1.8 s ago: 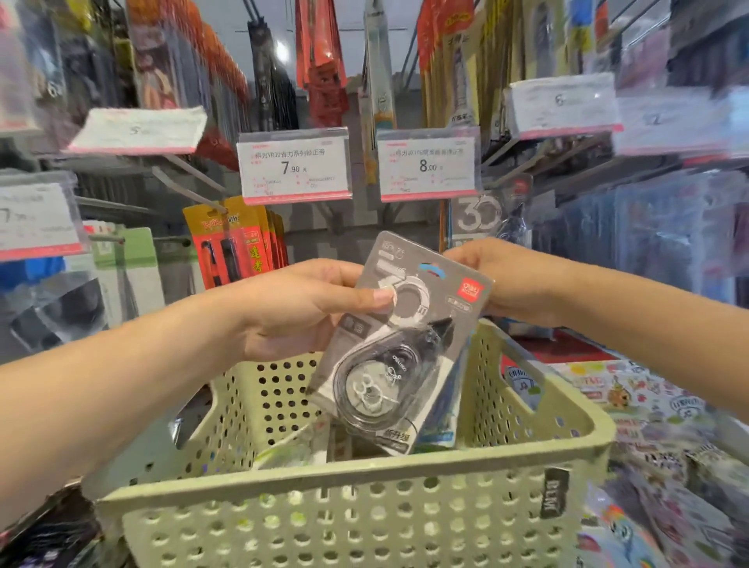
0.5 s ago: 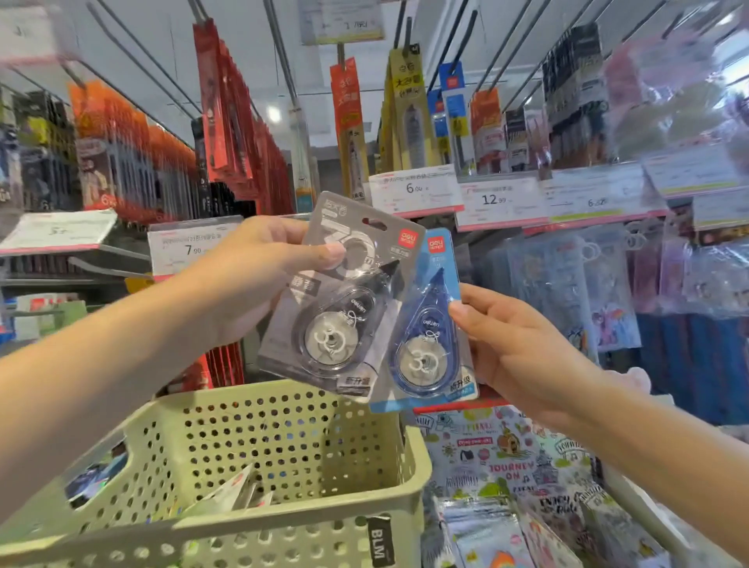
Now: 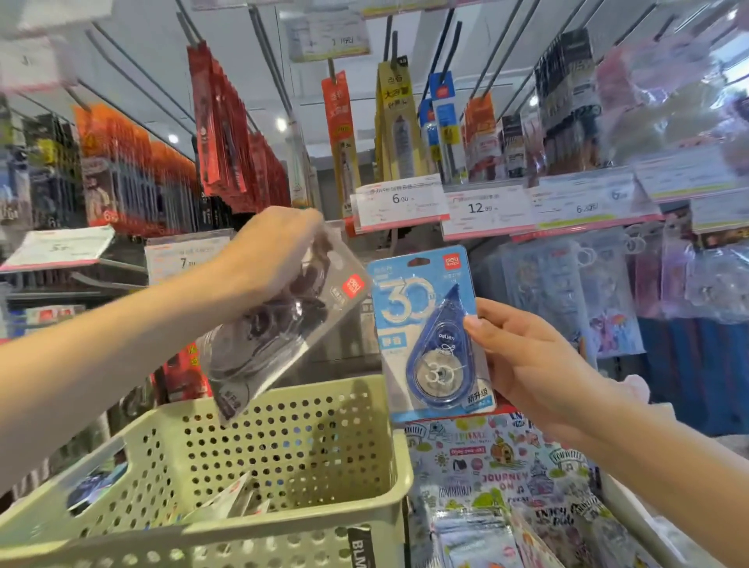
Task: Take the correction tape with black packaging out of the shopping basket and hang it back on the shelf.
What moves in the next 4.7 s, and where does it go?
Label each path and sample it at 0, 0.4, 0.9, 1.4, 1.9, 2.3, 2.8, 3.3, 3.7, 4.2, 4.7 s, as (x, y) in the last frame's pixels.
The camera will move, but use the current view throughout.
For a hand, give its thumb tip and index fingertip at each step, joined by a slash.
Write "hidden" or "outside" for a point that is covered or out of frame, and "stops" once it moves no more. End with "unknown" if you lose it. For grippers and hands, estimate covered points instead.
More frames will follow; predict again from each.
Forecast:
black-packaged correction tape: (281, 328) (289, 329) (279, 310) (274, 306) (269, 301) (277, 300) (301, 310) (306, 315) (369, 305) (398, 291) (394, 304)
blue-packaged correction tape: (431, 335) (435, 334) (416, 324) (403, 296) (397, 306) (393, 306) (400, 301) stops
6.00 price tag: (400, 203) (405, 203) (408, 189) (409, 190) (412, 189) (409, 189) (403, 188) (402, 187) (404, 186) stops
left hand: (320, 223)/(326, 252) (376, 238)/(355, 210) (343, 191)/(340, 192) (343, 194)/(337, 194) (339, 191)/(340, 198) (351, 190)/(340, 200) (358, 185)/(349, 195) (356, 183)/(345, 195) (359, 180)/(348, 189) (357, 186)/(347, 189) (363, 198)/(343, 199)
right hand: (459, 319)/(427, 308) (468, 316)/(436, 306) (448, 300)/(420, 290) (432, 275)/(410, 270) (419, 288)/(402, 279) (412, 292)/(400, 284) (395, 314)/(414, 271) (312, 323)/(303, 310) (391, 306)/(382, 288) (412, 277)/(418, 262) (407, 295)/(405, 283)

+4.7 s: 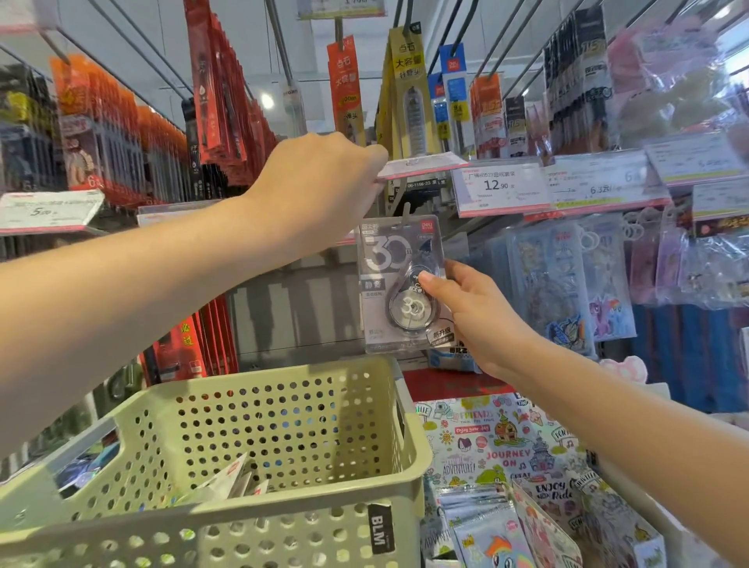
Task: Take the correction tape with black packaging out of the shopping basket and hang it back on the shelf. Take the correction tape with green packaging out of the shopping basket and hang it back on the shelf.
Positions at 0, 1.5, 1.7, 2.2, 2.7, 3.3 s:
6.00 price tag: (421, 165) (411, 177) stops
left hand: (379, 169)/(356, 170) (233, 447)/(232, 429) (212, 478)/(217, 457) (214, 453)/(206, 459) (223, 440)/(216, 446) (237, 412)/(238, 416)
right hand: (417, 273)/(412, 263) (266, 408)/(261, 410) (244, 451)/(246, 452) (217, 494)/(223, 493) (220, 500)/(219, 503) (223, 490)/(215, 492)

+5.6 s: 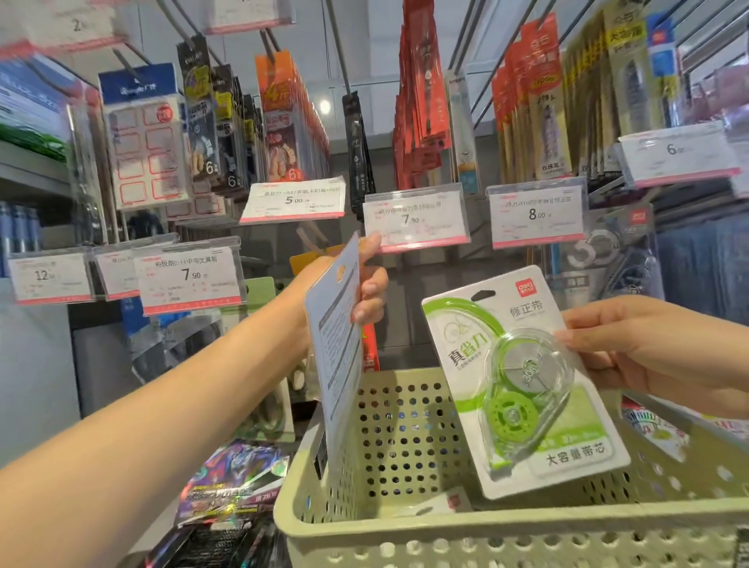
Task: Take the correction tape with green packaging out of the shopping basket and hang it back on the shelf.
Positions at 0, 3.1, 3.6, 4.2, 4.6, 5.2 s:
green-packaged correction tape: (523, 381) (419, 298) (419, 298) (419, 298) hidden hidden
green-packaged correction tape: (336, 345) (361, 334) (416, 310) (477, 353) (431, 324) (422, 298)
7.90 price tag: (415, 219) (414, 213) (417, 212) (416, 207) stops
left hand: (397, 233)/(398, 258) (374, 230)/(390, 255) (382, 241)/(399, 250) (378, 217)/(384, 231) stops
right hand: (538, 356)/(516, 357) (446, 307)/(450, 276) (364, 386)/(395, 278) (487, 345)/(479, 299) (439, 306)/(427, 287) (445, 290)/(425, 260)

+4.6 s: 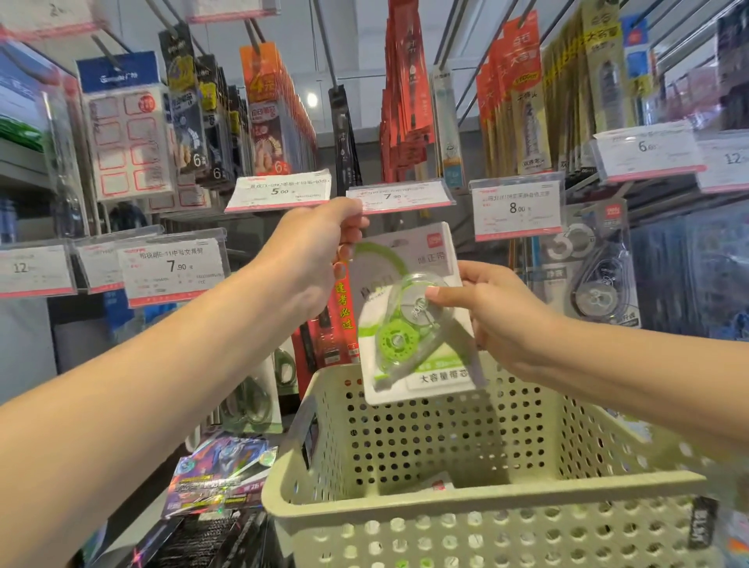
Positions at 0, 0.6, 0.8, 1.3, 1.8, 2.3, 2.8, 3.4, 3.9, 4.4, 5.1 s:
green-packaged correction tape: (415, 314) (407, 289) (409, 294) (404, 295) (398, 292) (398, 292) (398, 292) (398, 292) (398, 292) (398, 292) hidden
green-packaged correction tape: (431, 484) (431, 484) (431, 484) (431, 484) (431, 484) (431, 484) (395, 501) (416, 421) (421, 355) (444, 372) (407, 286)
left hand: (363, 204)/(365, 223) (363, 206)/(366, 222) (362, 209)/(365, 225) (363, 216)/(368, 233) (360, 215)/(370, 237) (427, 393)/(421, 370) (422, 416)/(412, 399) (415, 368)/(411, 362) (394, 296)/(393, 288) (388, 246)/(368, 243) (364, 202)/(367, 200)
right hand: (424, 297)/(412, 278) (430, 282)/(410, 253) (426, 287)/(413, 263) (410, 292)/(410, 272) (422, 296)/(433, 281) (456, 464)/(452, 463) (437, 517)/(436, 517) (457, 402)/(441, 395) (453, 376)/(428, 355) (463, 379)/(446, 379) (423, 294)/(409, 280)

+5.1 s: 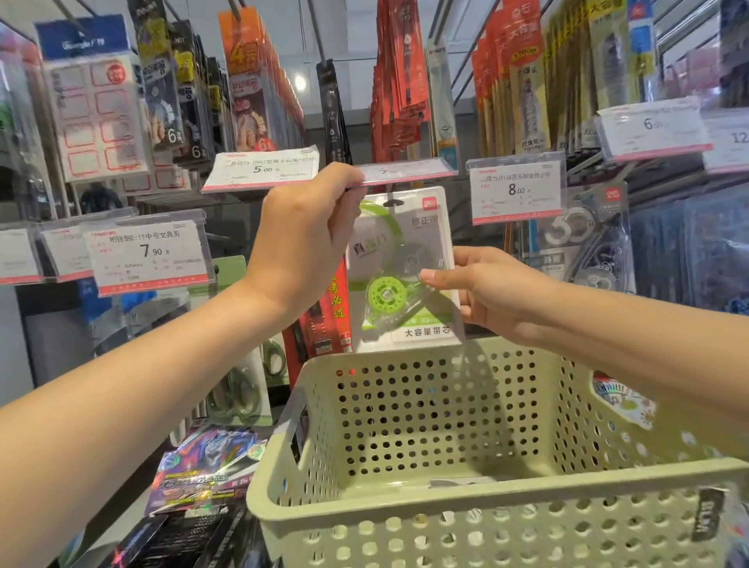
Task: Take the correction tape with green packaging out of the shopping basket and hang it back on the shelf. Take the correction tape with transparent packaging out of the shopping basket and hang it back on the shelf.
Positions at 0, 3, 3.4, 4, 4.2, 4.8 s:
gray correction tape on white card: (456, 481) (454, 443) (399, 416) hidden hidden hidden
7.90 price tag: (404, 172) (391, 196) stops
right hand: (418, 280)/(402, 266) (412, 447)/(438, 443) (420, 411)/(419, 398) unknown

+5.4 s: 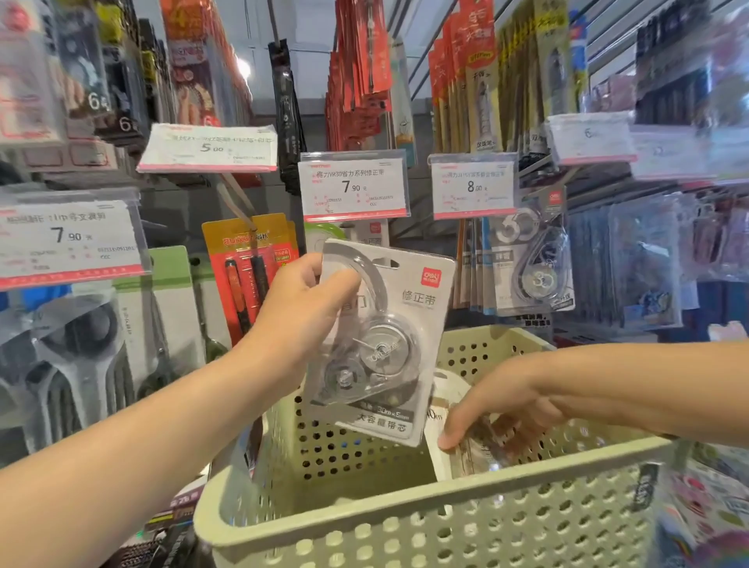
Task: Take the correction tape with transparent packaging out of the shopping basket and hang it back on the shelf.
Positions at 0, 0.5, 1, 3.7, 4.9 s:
gray correction tape on white card: (378, 342) (357, 346) (352, 357) (435, 330) (455, 334)
transparent 40m correction tape on cream card: (466, 436) (481, 397) (516, 366) (451, 279) (462, 247)
8.00 price tag: (473, 186) (473, 186) (473, 186) (483, 171) (487, 176)
left hand: (365, 284)/(360, 288) (360, 227)/(371, 272) (402, 235)/(386, 257) (451, 184)/(460, 202) (460, 188)/(471, 202)
right hand: (439, 452)/(450, 442) (435, 398)/(426, 371) (481, 337)/(463, 326) (429, 247)/(439, 248) (439, 255)/(428, 248)

